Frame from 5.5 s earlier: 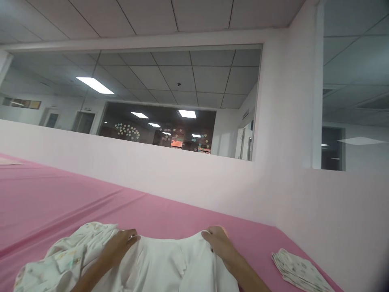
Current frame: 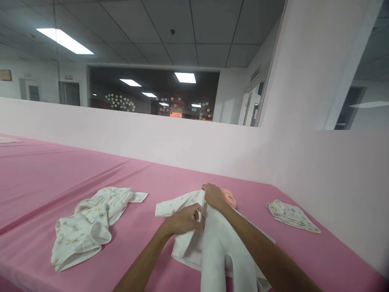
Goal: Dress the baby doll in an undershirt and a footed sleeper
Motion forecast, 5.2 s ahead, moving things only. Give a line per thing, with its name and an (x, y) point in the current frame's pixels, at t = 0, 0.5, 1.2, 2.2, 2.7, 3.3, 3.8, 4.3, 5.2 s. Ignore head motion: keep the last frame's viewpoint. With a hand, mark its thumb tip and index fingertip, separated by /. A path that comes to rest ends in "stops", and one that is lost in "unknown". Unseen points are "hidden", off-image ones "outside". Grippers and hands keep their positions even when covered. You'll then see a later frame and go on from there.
baby doll: (220, 231) (220, 231) (226, 235) (215, 234) (219, 234) (216, 235) (218, 237) (225, 246) (225, 246)
white printed baby shirt: (193, 227) (196, 235) (205, 229) (246, 256) (249, 259) (255, 256) (257, 252) (243, 243) (218, 241)
left hand: (199, 225)/(204, 215) (206, 224)/(208, 212) (256, 238)/(261, 229) (259, 238)/(256, 224) (276, 238)/(270, 228) (271, 236)/(260, 231) (262, 235)/(260, 232) (198, 226)/(194, 219) (214, 209)/(212, 211)
right hand: (205, 194)/(202, 195) (218, 206)/(215, 205) (265, 275)/(258, 272) (309, 248)/(305, 246) (260, 227)/(258, 224) (276, 223)/(283, 228) (263, 226)/(260, 221) (262, 245)/(274, 259) unknown

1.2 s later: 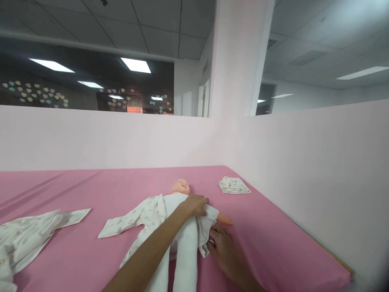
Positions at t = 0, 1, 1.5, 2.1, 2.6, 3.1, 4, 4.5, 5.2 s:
baby doll: (179, 219) (169, 222) (170, 221) (169, 223) (172, 224) (173, 230) stops
white printed baby shirt: (159, 221) (201, 229) (201, 230) (205, 226) (204, 222) (190, 221) (172, 227) (172, 220) (172, 224)
left hand: (204, 212)/(209, 203) (206, 210)/(205, 200) (216, 206)/(214, 200) (214, 206)/(209, 204) (209, 207)/(209, 206) (149, 221)/(147, 216) (168, 199)/(166, 202) (168, 193)/(170, 194) (172, 194)/(173, 197)
right hand: (210, 238)/(205, 238) (240, 205)/(239, 204) (208, 201)/(208, 199) (220, 194)/(224, 197) (206, 200)/(205, 197) (202, 217)/(211, 224) unknown

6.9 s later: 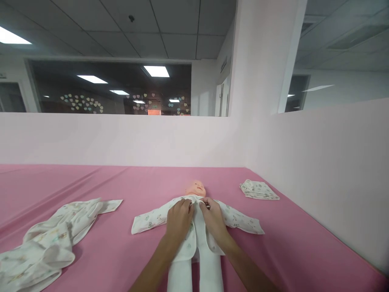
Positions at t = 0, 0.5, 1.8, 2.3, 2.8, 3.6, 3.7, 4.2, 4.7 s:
white printed baby shirt: (194, 222) (194, 224) (193, 225) (193, 225) (193, 224) (195, 214) stops
left hand: (189, 204)/(191, 209) (191, 204)/(191, 211) (189, 211)/(192, 211) (191, 206)/(194, 210) (191, 204)/(193, 206) (179, 228)/(182, 234) (179, 225)/(183, 227) (185, 225)/(190, 226) (192, 224)/(197, 225)
right hand: (202, 202)/(198, 203) (199, 204)/(195, 205) (197, 206)/(193, 205) (197, 207)/(191, 207) (199, 209)/(197, 213) (211, 228)/(208, 230) (210, 223)/(208, 229) (207, 229)/(207, 233) (206, 222)/(202, 223)

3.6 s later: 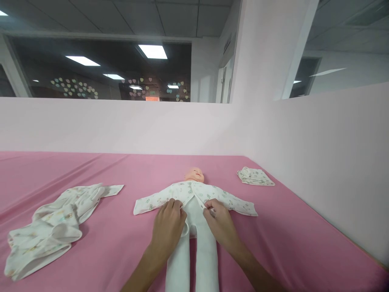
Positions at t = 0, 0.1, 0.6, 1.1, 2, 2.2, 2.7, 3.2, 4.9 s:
baby doll: (194, 216) (194, 216) (194, 216) (194, 216) (194, 216) (194, 216) (194, 216) (194, 216) (195, 197)
white printed baby shirt: (194, 197) (193, 196) (194, 198) (194, 199) (188, 200) (188, 201) (187, 202) (189, 204) (199, 185)
left hand: (178, 209)/(181, 214) (178, 207)/(183, 209) (184, 206)/(189, 208) (190, 206)/(196, 207) (193, 207)/(197, 213) (194, 204)/(195, 214) (192, 201)/(193, 210) (188, 205)/(190, 199) unknown
right hand: (208, 209)/(205, 211) (208, 205)/(205, 210) (205, 210)/(205, 213) (204, 204)/(200, 205) (198, 209)/(191, 210) (196, 211)/(188, 211) (196, 210)/(192, 200) (201, 218)/(195, 212) (208, 182)/(208, 187)

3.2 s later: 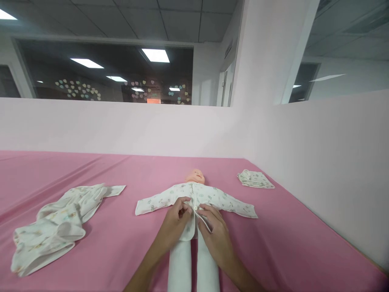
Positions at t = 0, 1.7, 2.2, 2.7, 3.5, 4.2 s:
baby doll: (195, 217) (196, 198) stops
white printed baby shirt: (195, 201) (202, 186) (195, 186) stops
white printed baby pants: (255, 180) (255, 180) (258, 179) (251, 180) (273, 231) hidden
right hand: (202, 218)/(197, 213) (209, 184)/(209, 188) (251, 186)/(247, 186) (253, 166)/(254, 172) (285, 158)/(291, 170) (228, 193)/(245, 213)

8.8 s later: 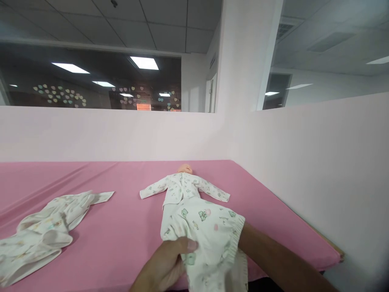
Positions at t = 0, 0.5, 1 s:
white printed baby pants: (207, 239) (187, 255) outside
left hand: (197, 248)/(205, 226) (163, 260)/(169, 274) (149, 260)/(153, 254)

